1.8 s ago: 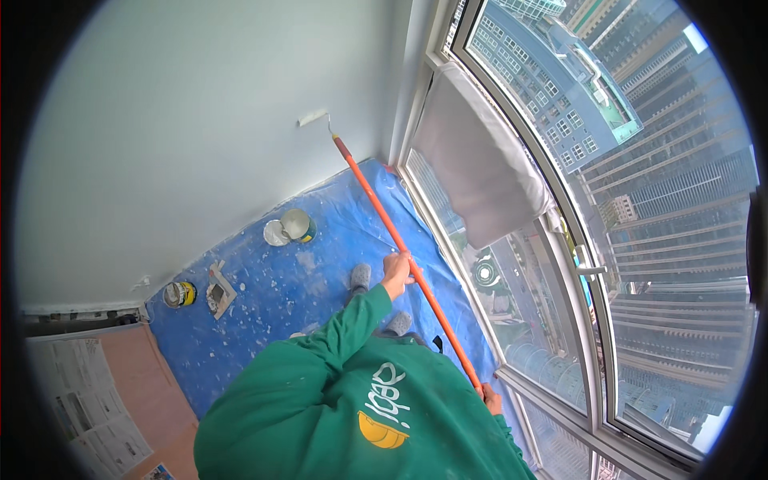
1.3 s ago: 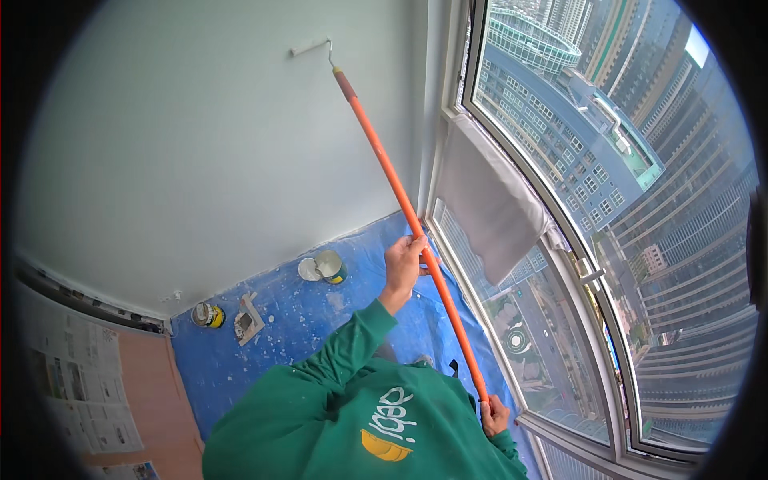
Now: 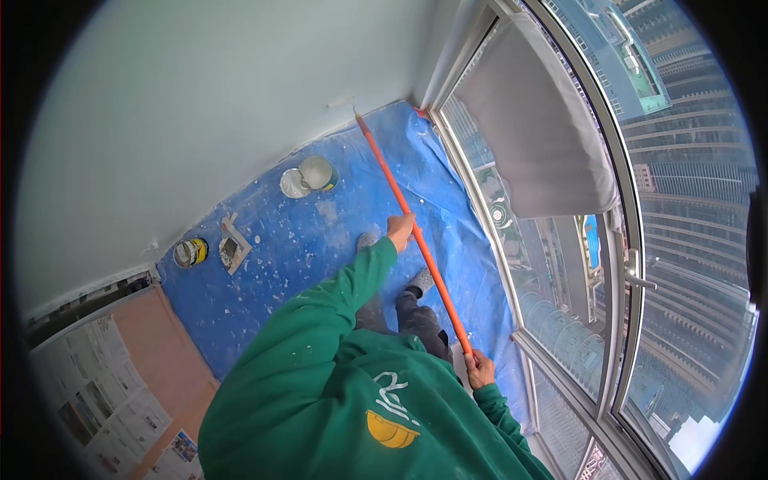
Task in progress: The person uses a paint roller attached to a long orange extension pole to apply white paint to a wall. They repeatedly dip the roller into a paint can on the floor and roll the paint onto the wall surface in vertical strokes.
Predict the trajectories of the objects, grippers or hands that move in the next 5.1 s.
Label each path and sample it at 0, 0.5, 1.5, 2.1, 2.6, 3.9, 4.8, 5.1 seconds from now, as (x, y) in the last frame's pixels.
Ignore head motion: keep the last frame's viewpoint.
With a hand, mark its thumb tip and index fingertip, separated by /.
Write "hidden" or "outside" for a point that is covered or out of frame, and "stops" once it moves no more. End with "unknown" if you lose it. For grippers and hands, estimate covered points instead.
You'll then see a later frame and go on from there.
paint roller with orange extension pole: (416, 234) (406, 224) (407, 203) (405, 230) (403, 235) hidden hidden hidden
left hand: (413, 214)/(411, 220) (401, 187)/(394, 197) (440, 260)/(436, 263) (421, 258)/(422, 263) (415, 252)/(414, 258) unknown
right hand: (467, 354)/(467, 355) (444, 309)/(447, 312) (472, 377)/(473, 381) (466, 383)/(467, 385) (460, 385)/(462, 387) (464, 273)/(457, 265) unknown

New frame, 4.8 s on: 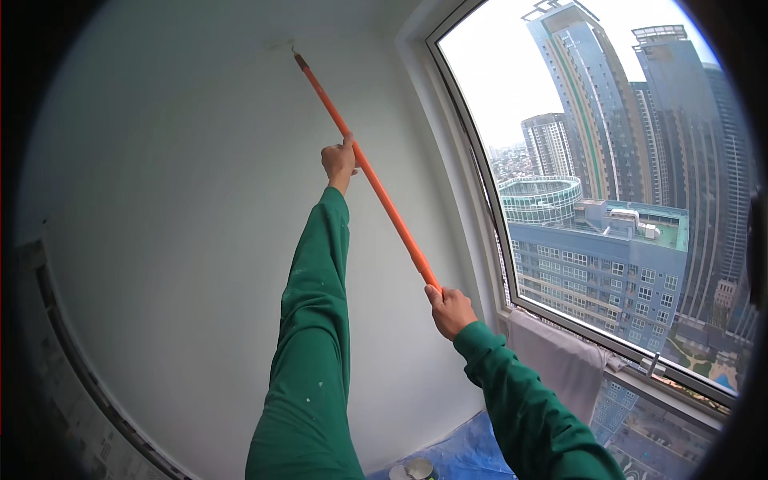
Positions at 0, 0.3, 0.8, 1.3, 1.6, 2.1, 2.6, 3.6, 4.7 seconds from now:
paint roller with orange extension pole: (383, 197) (416, 278) (461, 379) (485, 430) (495, 450) outside outside (474, 462) outside
left hand: (353, 135)/(357, 153) (402, 245)/(403, 259) (476, 393)/(477, 402) (498, 442)/(499, 451) (506, 457)/(508, 464) (512, 476)/outside outside (464, 460)/(466, 465) (463, 470)/(465, 476)
right hand: (432, 289)/(438, 310) (485, 403)/(491, 412) outside outside outside unknown

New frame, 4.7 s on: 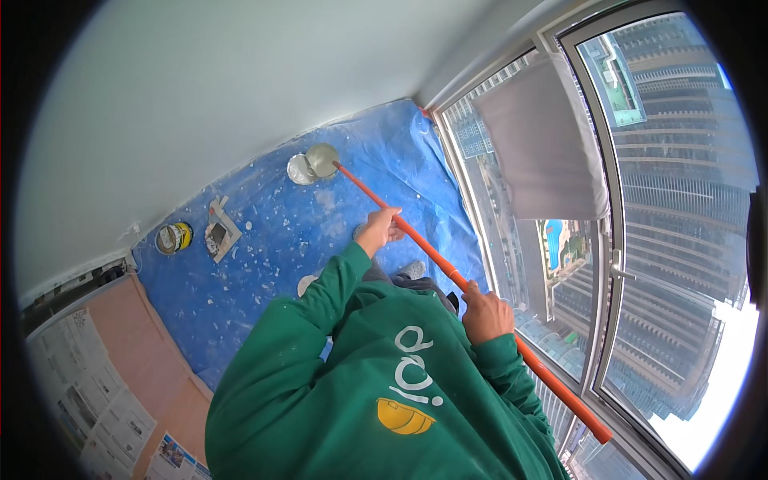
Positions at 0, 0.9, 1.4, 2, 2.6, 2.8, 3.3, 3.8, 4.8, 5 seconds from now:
paint roller with orange extension pole: (432, 253) (430, 260) (438, 278) (437, 283) (439, 262) (456, 244) (589, 188) (603, 157) hidden hidden
left hand: (398, 208)/(396, 215) (411, 234)/(413, 237) (414, 245)/(415, 247) (403, 236)/(403, 237) (439, 245)/(430, 246) (471, 241)/(460, 239) (637, 193)/(618, 188) (659, 57)/(633, 53) unknown
right hand: (466, 296)/(471, 287) (480, 320)/(486, 314) (480, 335)/(486, 332) (490, 353)/(493, 348) (504, 376)/(507, 374) (514, 362)/(510, 365) (533, 341)/(522, 340) (523, 311)/(516, 305) (663, 277)/(638, 264) (692, 273)/(665, 255)

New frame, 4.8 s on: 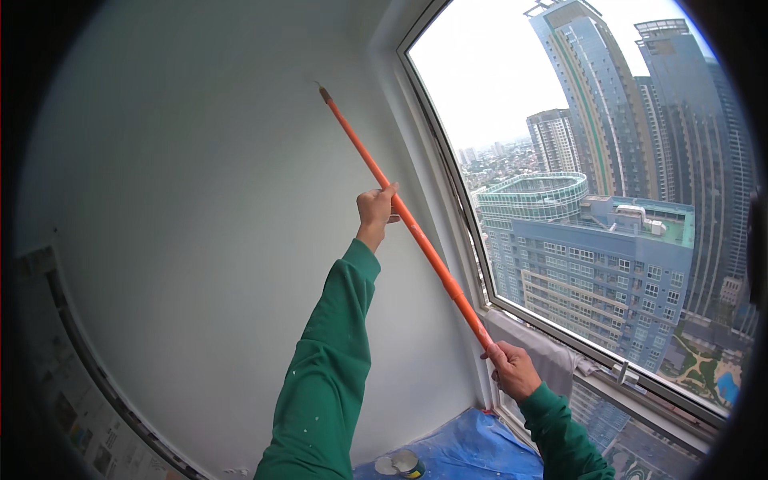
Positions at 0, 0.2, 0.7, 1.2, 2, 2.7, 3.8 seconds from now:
paint roller with orange extension pole: (420, 236) (415, 225) (416, 236) (429, 303) (472, 397) (445, 314) (411, 202)
left hand: (395, 185)/(395, 197) (385, 165)/(385, 178) (378, 161)/(377, 174) (412, 260)/(414, 274) (475, 386)/(477, 396) (439, 291)/(442, 298) (383, 146)/(386, 157)
right hand: (490, 347)/(483, 362) (479, 321)/(472, 340) (474, 328)/(468, 344) (521, 447)/(513, 458) outside (538, 446)/(534, 464) (454, 259)/(462, 296)

